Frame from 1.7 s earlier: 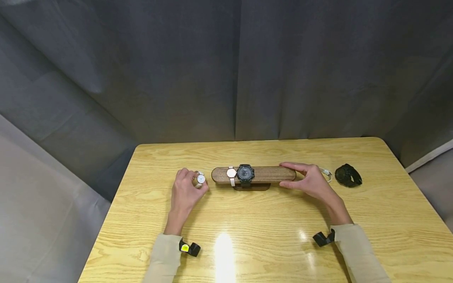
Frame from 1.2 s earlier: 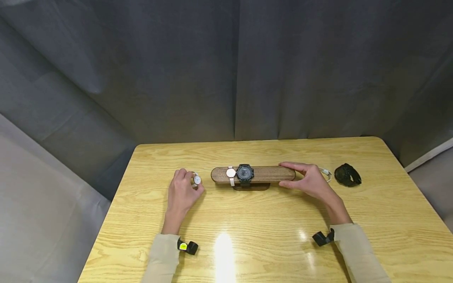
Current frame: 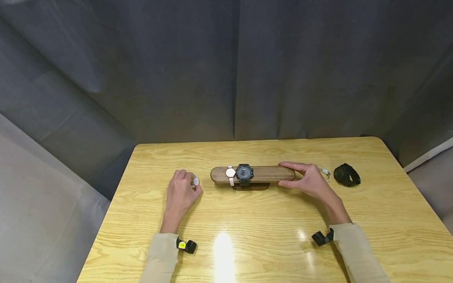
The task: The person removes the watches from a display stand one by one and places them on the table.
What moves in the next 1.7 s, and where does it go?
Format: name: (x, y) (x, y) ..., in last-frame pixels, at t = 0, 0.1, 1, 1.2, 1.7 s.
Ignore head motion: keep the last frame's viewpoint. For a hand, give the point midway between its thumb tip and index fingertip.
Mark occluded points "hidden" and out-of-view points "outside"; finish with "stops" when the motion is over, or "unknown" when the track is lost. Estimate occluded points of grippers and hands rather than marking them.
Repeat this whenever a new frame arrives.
left hand: (203, 182) (203, 182) (203, 179) (204, 172) (224, 172)

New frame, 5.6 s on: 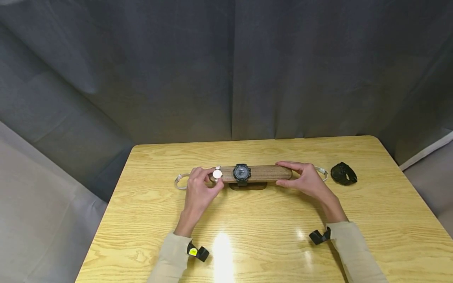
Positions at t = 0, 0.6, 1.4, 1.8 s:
rose gold watch with pale strap: (217, 174) (210, 173) (196, 172) (187, 172)
left hand: (224, 175) (217, 175) (204, 174) (195, 173)

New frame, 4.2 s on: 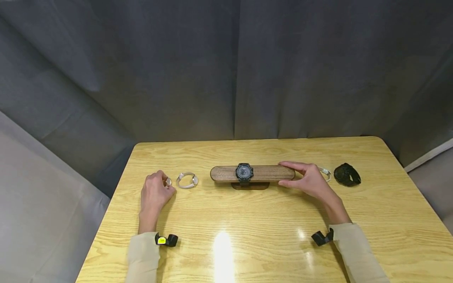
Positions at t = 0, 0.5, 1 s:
left hand: (176, 182) (181, 171) (203, 169)

